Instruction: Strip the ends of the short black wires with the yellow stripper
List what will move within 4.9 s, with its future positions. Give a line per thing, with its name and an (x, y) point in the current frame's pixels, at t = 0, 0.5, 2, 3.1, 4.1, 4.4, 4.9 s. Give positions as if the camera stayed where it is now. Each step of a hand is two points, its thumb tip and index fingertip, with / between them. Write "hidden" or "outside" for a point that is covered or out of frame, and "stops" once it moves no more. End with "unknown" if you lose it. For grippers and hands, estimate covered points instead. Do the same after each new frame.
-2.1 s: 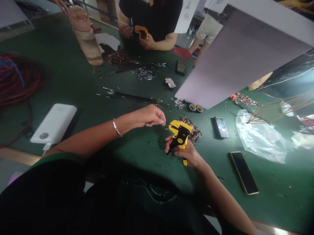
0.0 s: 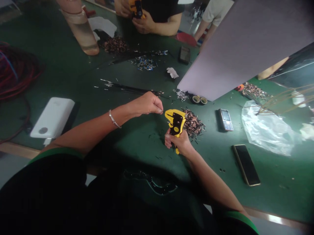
yellow wire stripper: (176, 124) (177, 122) (200, 121) (195, 123) (184, 124) (185, 124) (182, 123)
short black wire: hidden hidden (174, 122) (176, 132) (171, 114) (170, 116) (171, 121)
left hand: (163, 113)/(163, 113) (164, 112)/(164, 113) (168, 121)/(166, 128) (169, 131)/(167, 137) (166, 114)/(167, 119) (165, 116)/(165, 122) (165, 121)/(166, 126)
right hand: (166, 135)/(171, 136) (165, 133)/(171, 134) (184, 131)/(186, 125) (181, 134)/(183, 130) (172, 137)/(172, 127) (173, 139)/(171, 125) (171, 140)/(170, 125)

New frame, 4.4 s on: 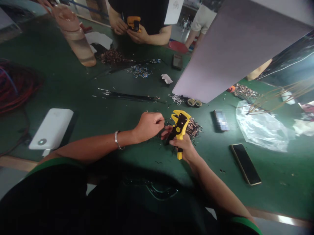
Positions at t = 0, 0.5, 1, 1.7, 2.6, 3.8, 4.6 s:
yellow wire stripper: (180, 127) (177, 126) (176, 127) (175, 127) (173, 126) (181, 125) (175, 130)
short black wire: (165, 120) (167, 125) (168, 127) (168, 127) (168, 126) (165, 113) (162, 117)
left hand: (160, 121)/(161, 126) (161, 125)/(162, 131) (164, 129)/(166, 135) (165, 129)/(166, 134) (165, 128)/(164, 134) (159, 113)/(160, 114) (160, 118)/(161, 119)
right hand: (170, 142)/(167, 129) (168, 143)/(166, 129) (168, 143)/(166, 138) (166, 139)/(166, 137) (164, 136)/(166, 138) (171, 138)/(168, 130) (171, 149)/(164, 137)

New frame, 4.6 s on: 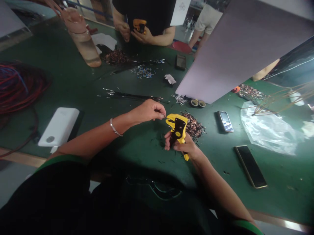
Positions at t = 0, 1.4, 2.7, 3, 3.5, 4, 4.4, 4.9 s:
yellow wire stripper: (178, 130) (171, 128) (188, 124) (189, 124) (182, 124) stops
left hand: (163, 117)/(165, 119) (159, 115)/(162, 116) (167, 127)/(165, 131) (167, 129)/(165, 133) (160, 112)/(162, 117) (161, 111)/(163, 115) (161, 111)/(164, 114) (163, 113)/(165, 116)
right hand: (174, 149)/(167, 137) (166, 144)/(166, 139) (175, 136)/(177, 131) (177, 137)/(179, 132) (174, 140)/(172, 129) (173, 141)/(170, 126) (173, 138)/(170, 128) (174, 138)/(170, 128)

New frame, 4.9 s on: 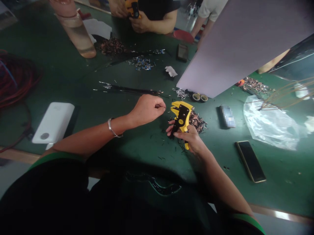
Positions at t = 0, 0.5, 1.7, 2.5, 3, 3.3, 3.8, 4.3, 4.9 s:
short black wire: (166, 109) (167, 116) (169, 117) (169, 119) (170, 119) (169, 119) (170, 119) (170, 117) (170, 115)
left hand: (162, 108)/(165, 111) (163, 117)/(166, 120) (164, 118)/(168, 122) (166, 121)/(168, 125) (166, 121)/(168, 125) (166, 121)/(168, 124) (166, 121)/(168, 124) (166, 118)/(169, 119) (166, 115)/(167, 118)
right hand: (174, 134)/(170, 123) (174, 133)/(172, 123) (172, 133)/(171, 125) (171, 132)/(170, 130) (169, 131)/(170, 129) (168, 130)/(170, 130) (168, 129)/(169, 132) (169, 126)/(171, 127) (171, 124)/(173, 126)

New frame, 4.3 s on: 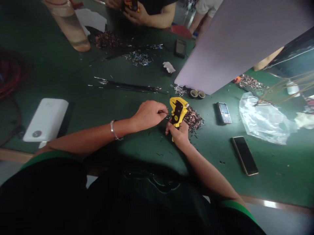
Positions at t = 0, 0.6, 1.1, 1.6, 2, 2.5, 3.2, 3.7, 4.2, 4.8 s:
yellow wire stripper: (178, 113) (180, 111) (184, 112) (180, 117) (178, 118) (177, 118) (176, 117) (174, 117) (171, 116) (171, 115)
short black wire: (168, 114) (168, 111) (166, 103) (161, 104) (163, 107) (164, 107) (163, 107) (161, 106) stops
left hand: (164, 114)/(167, 116) (164, 112)/(166, 115) (160, 105)/(162, 106) (159, 104)/(159, 106) (161, 109)/(159, 109) (164, 109)/(161, 111) (165, 109)/(161, 111) (162, 108)/(160, 110) (159, 106)/(159, 107) (157, 105)/(159, 106)
right hand: (168, 123)/(169, 123) (169, 120)/(171, 123) (172, 126)/(172, 122) (173, 134)/(170, 126) (171, 135)/(168, 129) (171, 136)/(168, 129) (170, 135)/(168, 129) (166, 132)/(166, 129) (163, 131)/(166, 129) (162, 129)/(165, 127)

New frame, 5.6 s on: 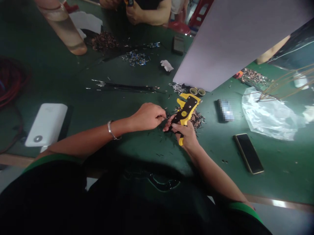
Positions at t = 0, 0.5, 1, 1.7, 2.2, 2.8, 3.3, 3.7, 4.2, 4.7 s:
yellow wire stripper: (186, 111) (188, 111) (193, 107) (180, 115) (178, 115) (181, 113) (182, 113) (182, 113) (180, 114) (177, 115)
short black wire: hidden hidden (164, 111) (163, 102) (161, 102) (162, 108) (163, 108) (161, 109) (165, 114) (168, 117)
left hand: (161, 117)/(165, 122) (161, 122)/(164, 127) (160, 111)/(162, 115) (160, 103)/(161, 106) (159, 104)/(160, 106) (160, 108)/(160, 110) (161, 110)/(162, 110) (160, 109)/(160, 111) (164, 116)/(163, 119) (168, 120)/(168, 124)
right hand: (172, 124)/(173, 120) (172, 126)/(175, 122) (179, 121)/(182, 117) (172, 135)/(169, 124) (170, 135)/(168, 124) (172, 131)/(170, 121) (173, 131)/(170, 121) (173, 131)/(170, 120) (170, 131)/(168, 122) (168, 132)/(165, 127)

